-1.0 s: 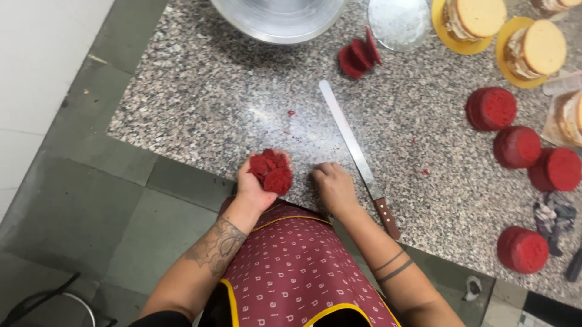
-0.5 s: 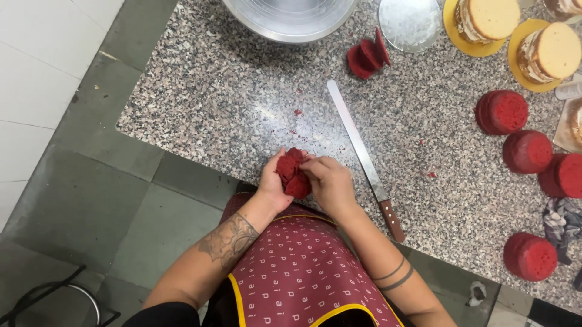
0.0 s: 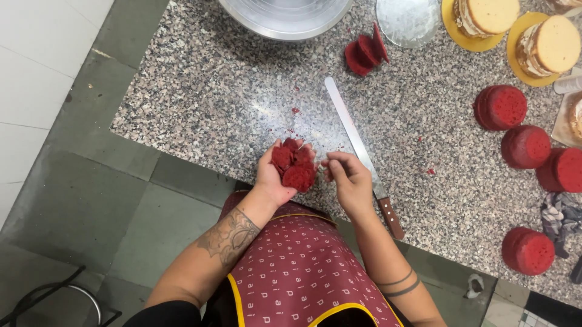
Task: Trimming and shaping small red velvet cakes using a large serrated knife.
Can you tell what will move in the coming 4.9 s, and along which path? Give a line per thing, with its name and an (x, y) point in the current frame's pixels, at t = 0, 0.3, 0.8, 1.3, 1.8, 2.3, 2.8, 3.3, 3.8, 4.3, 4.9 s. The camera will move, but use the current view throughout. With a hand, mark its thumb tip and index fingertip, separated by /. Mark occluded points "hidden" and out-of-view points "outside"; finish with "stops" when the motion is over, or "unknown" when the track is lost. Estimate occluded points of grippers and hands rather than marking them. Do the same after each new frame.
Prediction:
long serrated knife with wooden handle: (364, 158) (364, 158) (364, 158) (364, 158) (364, 158) (364, 158) (358, 155) (425, 210) (337, 177) (419, 158) (314, 145)
handful of red velvet cake trimmings: (294, 165) (294, 159) (293, 158) (261, 155) (200, 169) (195, 161) (219, 160) (236, 163) (234, 164) (229, 179) (228, 187)
left hand: (278, 140)/(298, 143) (275, 132)/(294, 136) (277, 134)/(292, 138) (243, 135)/(256, 136) (180, 152)/(194, 151) (174, 147)/(188, 146) (201, 138)/(217, 140) (222, 139)/(237, 141) (220, 143)/(235, 145) (211, 159)/(225, 160) (210, 168)/(226, 168)
right hand: (331, 163)/(326, 158) (313, 186)/(315, 169) (313, 182)/(316, 171) (331, 161)/(326, 156) (322, 104)/(324, 95) (315, 176)/(339, 161) (361, 198)/(375, 184) (407, 234)/(425, 224) (348, 213)/(355, 194) (415, 186)/(426, 171) (338, 181)/(338, 159)

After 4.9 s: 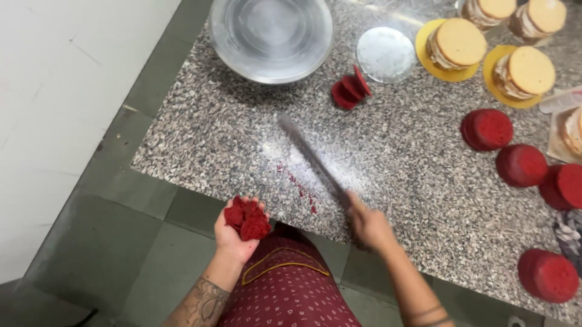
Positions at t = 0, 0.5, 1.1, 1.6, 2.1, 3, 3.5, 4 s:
long serrated knife with wooden handle: (326, 176) (314, 165) (321, 183) (313, 165) (300, 164) (346, 182) (298, 225) (310, 209)
handful of red velvet cake trimmings: (246, 219) (237, 224) (180, 223) (133, 247) (180, 251) (232, 236) (254, 218) (252, 214)
small red cake crumbs: (299, 187) (299, 187) (304, 168) (253, 161) (253, 161) (253, 161) (260, 200) hidden
left hand: (229, 201)/(243, 201) (219, 207)/(234, 204) (166, 202)/(180, 204) (113, 237)/(128, 231) (154, 245)/(167, 235) (207, 222)/(222, 219) (241, 199)/(259, 200) (238, 198)/(253, 199)
right hand: (352, 209)/(350, 188) (347, 191)/(340, 171) (310, 229)/(326, 206) (314, 200)/(320, 179) (327, 192)/(325, 171) (356, 212)/(356, 190) (321, 265)/(319, 241) (331, 248)/(329, 226)

